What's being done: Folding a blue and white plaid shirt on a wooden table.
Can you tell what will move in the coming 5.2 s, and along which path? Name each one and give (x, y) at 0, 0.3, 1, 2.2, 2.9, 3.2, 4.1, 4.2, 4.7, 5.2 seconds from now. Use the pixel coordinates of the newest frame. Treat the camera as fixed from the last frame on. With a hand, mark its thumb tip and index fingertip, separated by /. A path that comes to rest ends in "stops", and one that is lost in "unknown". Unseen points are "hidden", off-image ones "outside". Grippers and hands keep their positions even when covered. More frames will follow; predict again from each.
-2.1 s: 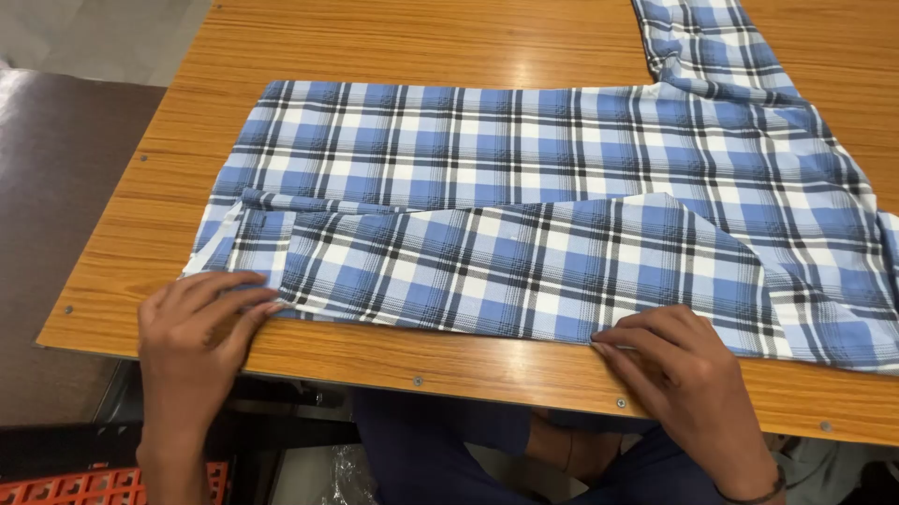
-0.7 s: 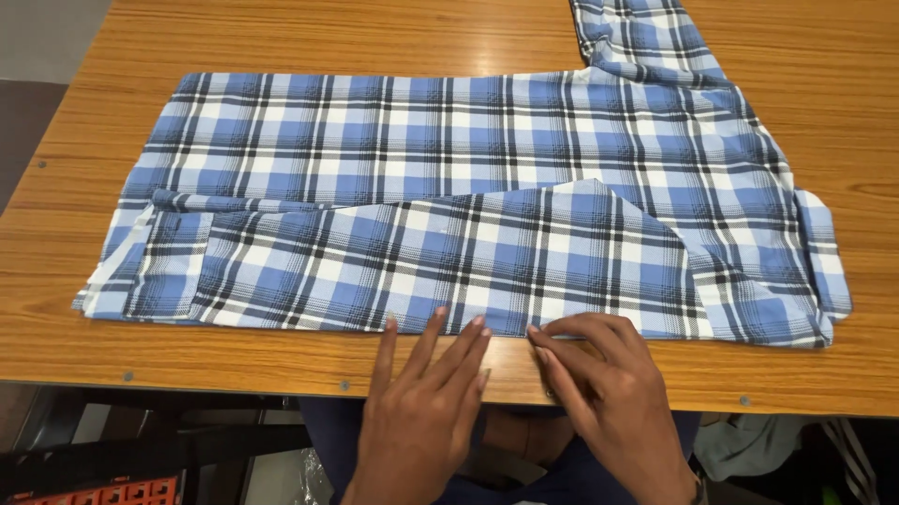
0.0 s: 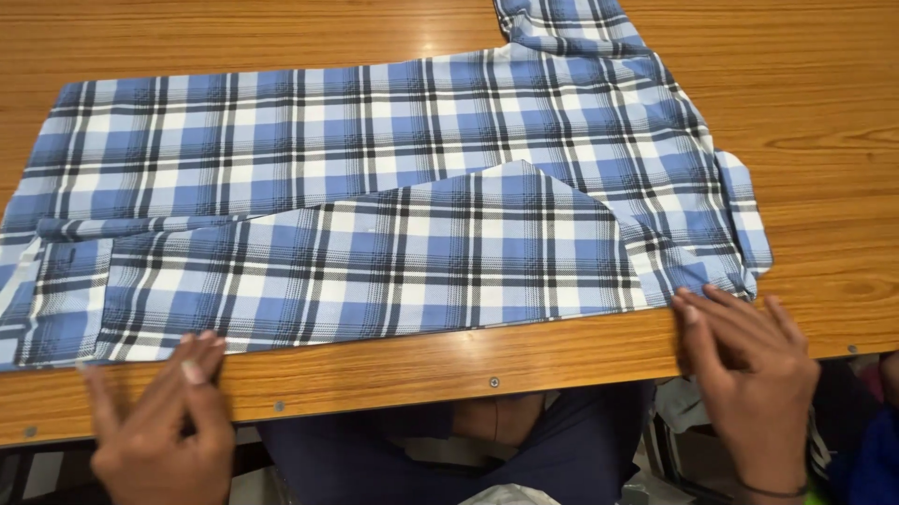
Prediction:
blue and white plaid shirt: (414, 185) (419, 185) (420, 199) (425, 187) (428, 188) (426, 188) (426, 194) (429, 197) (423, 194) (428, 188)
left hand: (201, 363)/(220, 353) (127, 380)/(150, 360) (511, 337)/(504, 319) (481, 344)/(507, 318) (488, 347)/(509, 318) (485, 345)/(509, 321) (213, 361)/(237, 338) (204, 363)/(224, 340) (212, 362)/(232, 343) (234, 361)/(235, 344)
right hand: (690, 313)/(681, 301) (713, 310)/(707, 303) (622, 320)/(623, 303) (626, 327)/(629, 307) (601, 331)/(588, 307) (612, 339)/(585, 315) (600, 332)/(591, 312) (577, 341)/(573, 313) (437, 358)/(401, 338) (446, 346)/(421, 325)

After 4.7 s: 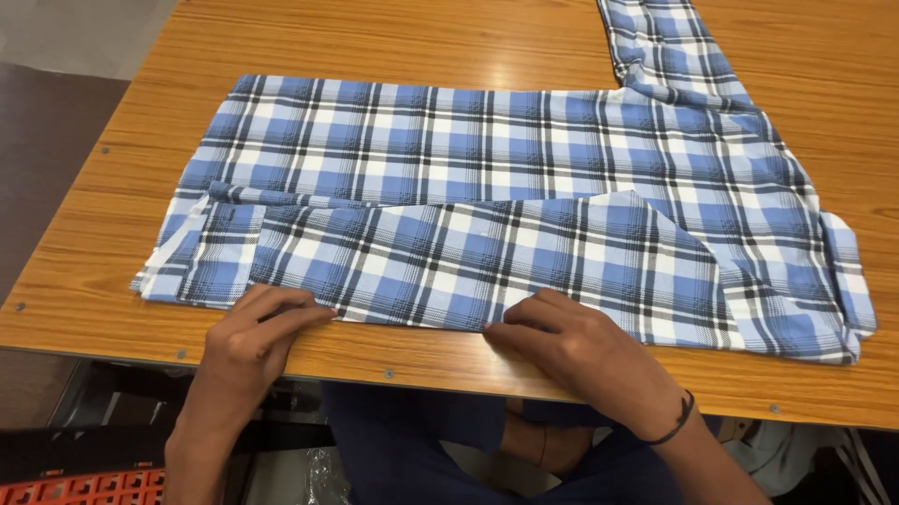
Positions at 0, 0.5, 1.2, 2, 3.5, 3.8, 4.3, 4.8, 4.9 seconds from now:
blue and white plaid shirt: (527, 199) (533, 195) (529, 200) (528, 194) (537, 190) (547, 191) (538, 191) stops
left hand: (307, 320)/(327, 306) (327, 323)/(331, 308) (320, 315)/(307, 306) (236, 197)/(235, 192) (241, 190)/(237, 174) (225, 180)/(229, 179) (474, 351)/(498, 331) stops
right hand: (516, 355)/(485, 330) (525, 346)/(506, 320) (583, 326)/(557, 302) (622, 193)/(612, 188) (595, 258)/(584, 252) (566, 354)/(554, 339) (563, 346)/(545, 338) (573, 358)/(555, 347) (596, 359)/(579, 351)

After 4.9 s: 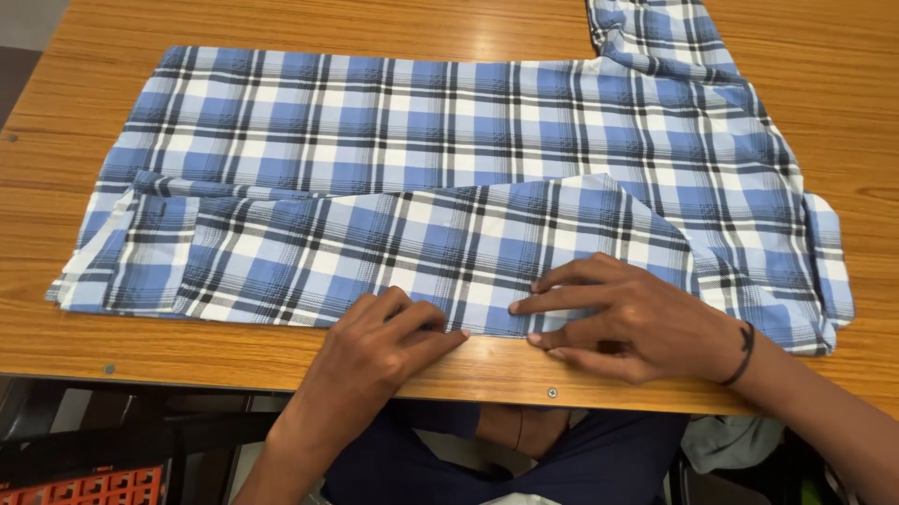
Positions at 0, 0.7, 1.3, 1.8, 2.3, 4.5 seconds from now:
blue and white plaid shirt: (494, 184) (486, 183) (487, 188) (489, 217) (482, 224) (462, 225)
left hand: (428, 350)/(457, 333) (409, 341)/(441, 326) (325, 290)/(320, 240) (312, 309)/(288, 245) (516, 175)/(519, 114) (197, 80)/(186, 57)
right hand: (560, 357)/(544, 349) (704, 382)/(688, 353) (730, 300)/(714, 260) (695, 328)/(691, 259) (578, 162)/(572, 109) (593, 135)/(617, 75)

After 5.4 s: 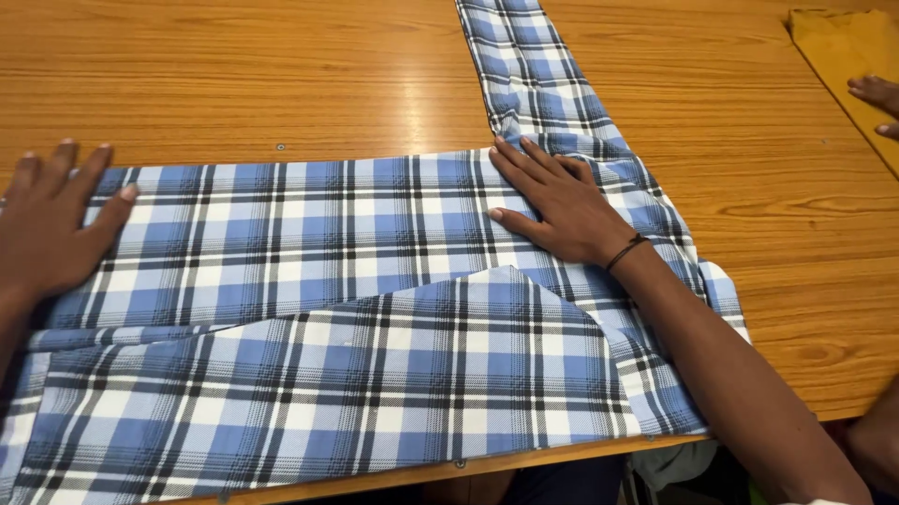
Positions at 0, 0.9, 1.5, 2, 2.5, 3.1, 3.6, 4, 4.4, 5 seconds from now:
left hand: (130, 200)/(95, 152) (92, 199)/(77, 176) (128, 210)/(134, 179) (138, 211)/(136, 173) (162, 233)/(142, 170) (154, 225)/(138, 163) (85, 188)/(60, 146) (49, 185)/(32, 152) outside (150, 221)/(141, 165)
right hand: (494, 215)/(493, 153) (588, 152)/(583, 149) (536, 109)/(517, 89) (522, 132)/(527, 79) (416, 219)/(406, 160) (567, 208)/(565, 156) (578, 191)/(583, 142) (608, 177)/(622, 139) (595, 193)/(594, 152) (568, 235)/(564, 177)

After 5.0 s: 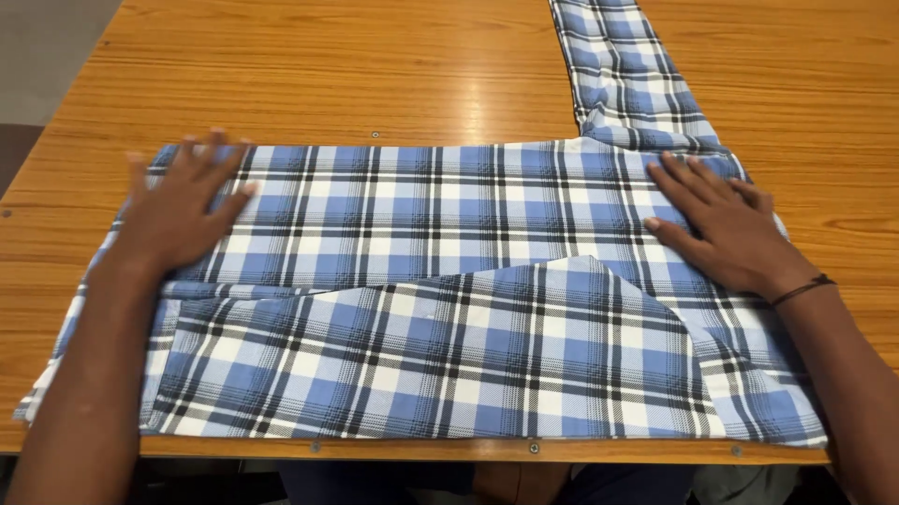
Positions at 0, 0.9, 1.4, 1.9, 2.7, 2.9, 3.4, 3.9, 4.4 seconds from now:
left hand: (258, 194)/(251, 143) (621, 231)/(625, 181) (272, 205)/(266, 157) (326, 156)/(315, 96) (368, 209)/(367, 159) (231, 198)/(221, 152) (464, 226)/(463, 175) (574, 234)/(573, 189) (208, 216)/(198, 168)
right hand: (655, 230)/(652, 170) (649, 222)/(656, 161) (654, 224)/(659, 163) (658, 217)/(659, 170) (629, 240)/(621, 177) (628, 239)/(620, 176) (630, 239)/(623, 178) (642, 225)/(627, 176) (643, 228)/(627, 178)

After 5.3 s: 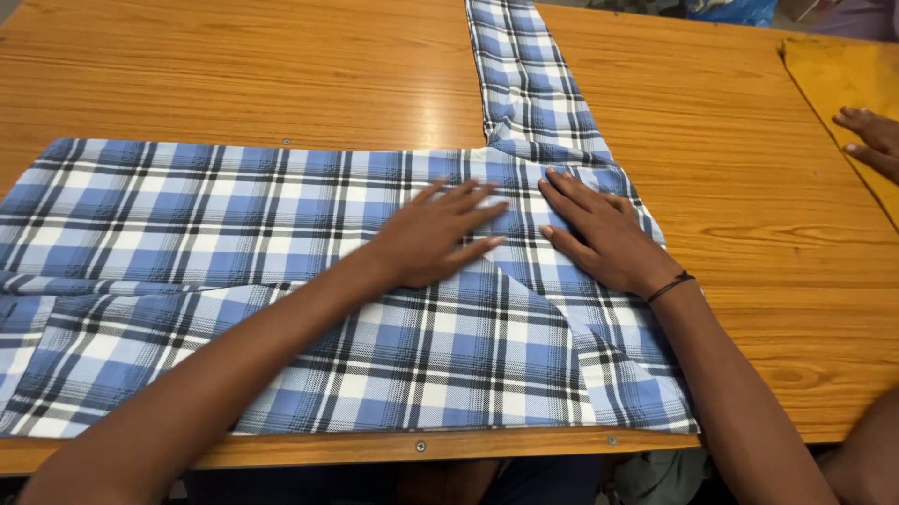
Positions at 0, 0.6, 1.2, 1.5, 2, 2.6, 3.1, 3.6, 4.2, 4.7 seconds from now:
left hand: (494, 251)/(505, 206) (94, 216)/(75, 181) (430, 406)/(421, 331) (200, 389)/(159, 317) (173, 362)/(141, 300) (20, 301)/outside (369, 236)/(384, 185) (123, 177)/(105, 130) (119, 173)/(106, 135) (108, 170)/(95, 137)
right hand: (548, 231)/(542, 184) (553, 233)/(547, 183) (556, 233)/(549, 183) (561, 235)/(552, 185) (560, 233)/(554, 186) (561, 234)/(553, 187) (567, 220)/(572, 170) (569, 222)/(574, 171) (579, 219)/(581, 175) (593, 207)/(596, 175)

